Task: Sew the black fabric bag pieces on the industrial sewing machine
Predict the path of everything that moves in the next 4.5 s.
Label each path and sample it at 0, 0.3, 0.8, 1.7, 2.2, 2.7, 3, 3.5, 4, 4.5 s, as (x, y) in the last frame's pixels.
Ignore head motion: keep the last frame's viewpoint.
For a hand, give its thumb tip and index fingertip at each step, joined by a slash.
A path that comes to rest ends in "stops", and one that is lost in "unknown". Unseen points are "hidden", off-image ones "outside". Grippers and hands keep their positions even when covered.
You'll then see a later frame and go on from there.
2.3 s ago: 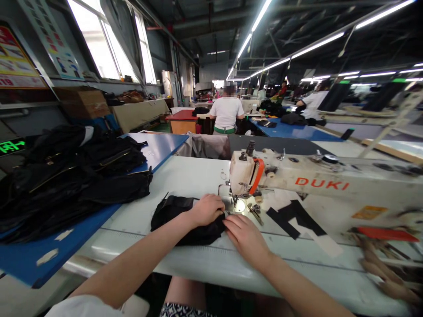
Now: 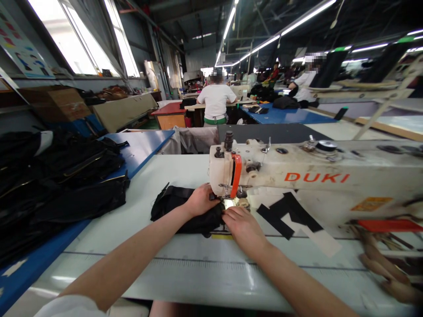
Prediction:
black fabric zipper pouch: (184, 210) (184, 209) (190, 215) (191, 216) (182, 211) stops
left hand: (218, 200)/(221, 194) (217, 200)/(221, 192) (194, 202)/(195, 192) (198, 192)/(195, 194) (215, 201)/(213, 201) (208, 201)/(211, 205) (218, 212)/(220, 213) (216, 217)/(222, 214) stops
right hand: (226, 220)/(224, 223) (227, 219)/(224, 223) (230, 225)/(224, 229) (232, 234)/(221, 234) (233, 233)/(220, 232) (232, 233)/(216, 226) (231, 233)/(217, 228) (229, 233)/(217, 227) (231, 239)/(218, 232) (230, 240)/(217, 232)

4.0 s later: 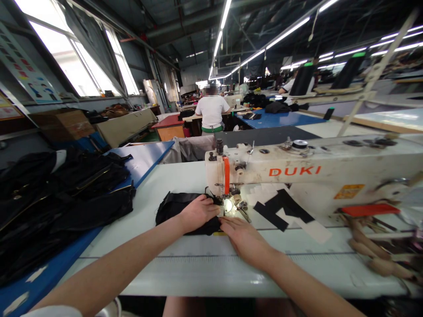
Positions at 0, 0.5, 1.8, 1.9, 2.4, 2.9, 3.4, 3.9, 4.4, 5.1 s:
black fabric zipper pouch: (182, 211) (183, 211) (184, 213) (184, 213) (183, 213) (183, 212) (183, 212) (184, 211) (185, 206) (165, 234)
left hand: (217, 216)/(221, 215) (218, 216)/(223, 213) (215, 221)/(223, 212) (215, 220)/(223, 211) (215, 219)/(223, 211) (215, 219)/(223, 212) (216, 223)/(223, 217) (215, 219)/(223, 213) (214, 212)/(222, 207) (183, 240)/(185, 217)
right hand: (230, 234)/(218, 229) (229, 235)/(217, 229) (228, 214)/(224, 213) (228, 215)/(224, 213) (230, 216)/(225, 216) (229, 225)/(223, 226) (232, 221)/(223, 222) (230, 218)/(224, 219) (231, 217)/(225, 218) (230, 220)/(222, 222)

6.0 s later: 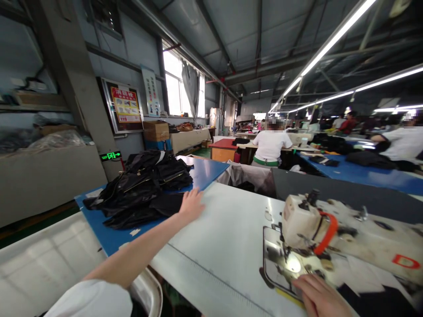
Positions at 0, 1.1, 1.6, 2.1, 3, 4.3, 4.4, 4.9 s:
black fabric zipper pouch: (167, 203) hidden (159, 208) stops
black fabric zipper pouch: hidden (183, 186) (223, 250) outside (239, 272) (238, 316) (237, 316) (236, 310)
left hand: (204, 205)/(203, 193) (186, 166)/(186, 175) (212, 186)/(215, 203) unknown
right hand: (299, 292)/(292, 284) (311, 293)/(295, 291) (284, 304)/(279, 262) outside/(291, 278) (270, 284)/(269, 292) (270, 295)/(271, 302) (270, 295)/(270, 302) (275, 292)/(269, 291)

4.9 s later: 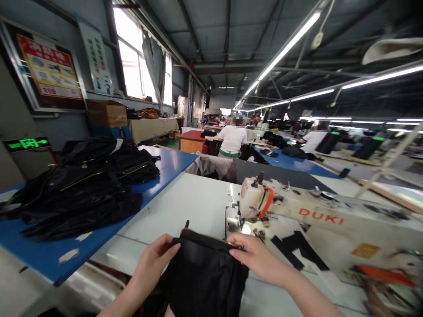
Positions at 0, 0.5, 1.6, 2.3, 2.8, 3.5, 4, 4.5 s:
black fabric zipper pouch: (204, 275) (155, 198) (202, 264) (209, 260) (204, 236) (199, 237) stops
white fabric label: hidden hidden (292, 227) (292, 227) (287, 226) (266, 233) (247, 238) (248, 242)
left hand: (183, 243)/(177, 250) (193, 215)/(190, 218) (235, 245)/(235, 239) (233, 236)/(235, 240) (235, 232)/(237, 235) (231, 233)/(233, 233) (229, 228)/(231, 228) (229, 230)/(232, 230)
right hand: (233, 251)/(229, 252) (204, 239)/(199, 222) (235, 247)/(230, 249) (249, 243)/(245, 247) (280, 233)/(279, 231) unknown

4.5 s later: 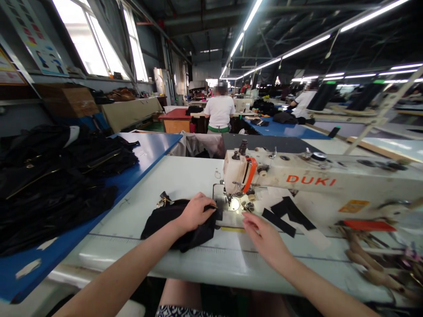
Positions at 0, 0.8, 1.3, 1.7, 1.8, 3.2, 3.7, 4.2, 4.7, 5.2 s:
black fabric zipper pouch: (180, 224) (194, 226) (195, 226) (194, 226) (195, 225) (197, 215) (196, 215) (197, 212) (198, 210) (184, 225)
white fabric label: (231, 219) (236, 218) (236, 217) (235, 213) (235, 213) (237, 201) (237, 200) (239, 200) (239, 200) (234, 204)
left hand: (213, 210)/(217, 209) (224, 211)/(226, 211) (225, 210)/(226, 210) (225, 210)/(224, 209) (225, 209)/(224, 210) (226, 200)/(226, 194) (225, 200)/(225, 196) (223, 197)/(225, 194) (223, 195)/(224, 191) (216, 207)/(216, 206)
right hand: (243, 224)/(238, 218) (239, 228)/(232, 229) (241, 224)/(234, 224) (237, 223)/(231, 223) (238, 223)/(231, 222) (237, 211)/(233, 211) stops

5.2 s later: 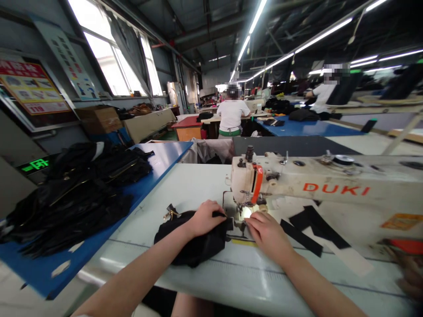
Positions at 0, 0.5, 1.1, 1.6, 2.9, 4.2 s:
black fabric zipper pouch: (192, 236) outside outside outside (173, 211) (184, 206)
white fabric label: (243, 216) (142, 246) hidden hidden (151, 219) hidden
left hand: (225, 218)/(225, 217) (130, 209)/(143, 223) (162, 286)/(179, 242) (153, 310)/(165, 283) (185, 224)/(191, 219) (199, 215)/(204, 204)
right hand: (250, 224)/(244, 225) (183, 290)/(181, 276) (171, 275)/(169, 268) outside/(197, 302) (184, 250)/(182, 242) (212, 223)/(204, 211)

